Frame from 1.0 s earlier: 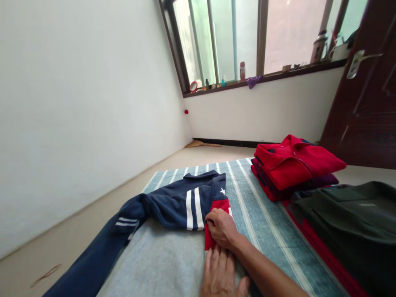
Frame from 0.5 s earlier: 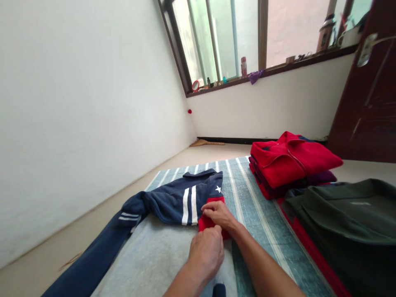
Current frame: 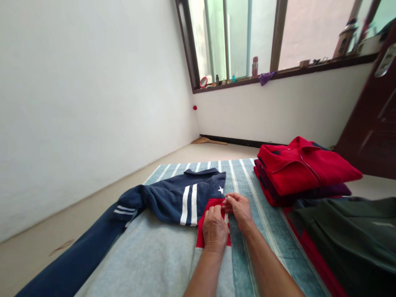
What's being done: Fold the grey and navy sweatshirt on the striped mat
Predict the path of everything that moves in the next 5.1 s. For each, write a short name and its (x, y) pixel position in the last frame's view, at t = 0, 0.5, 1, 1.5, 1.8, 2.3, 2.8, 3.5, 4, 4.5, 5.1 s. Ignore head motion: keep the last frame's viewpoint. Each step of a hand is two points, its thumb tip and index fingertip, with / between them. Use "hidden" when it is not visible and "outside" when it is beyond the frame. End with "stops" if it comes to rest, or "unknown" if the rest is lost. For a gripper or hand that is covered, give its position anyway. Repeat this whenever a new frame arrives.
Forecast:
left hand: (219, 214)/(224, 212) (217, 217)/(221, 207) (216, 216)/(221, 206) (223, 221)/(222, 204) (224, 221)/(222, 206) (222, 217)/(219, 203) (220, 214)/(217, 203) (222, 219)/(219, 205) (218, 216)/(218, 203) (216, 215)/(216, 202) (209, 211)/(210, 199)
right hand: (227, 196)/(226, 197) (228, 180)/(224, 171) (225, 179)/(220, 177) (217, 173)/(220, 170) (222, 176)/(223, 171) (219, 186)/(222, 186) (220, 192)/(222, 191) (221, 200)/(224, 195) (219, 207)/(221, 199) (224, 212)/(224, 197) (215, 192)/(212, 184)

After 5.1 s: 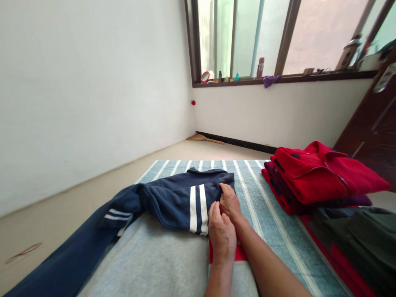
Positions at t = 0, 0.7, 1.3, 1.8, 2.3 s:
grey and navy sweatshirt: (168, 234) (164, 231) (165, 231) (165, 230) (163, 228)
left hand: (219, 216)/(218, 202) (210, 191)/(211, 189) (207, 183)/(208, 180) (223, 177)/(222, 178) (223, 177)/(220, 175)

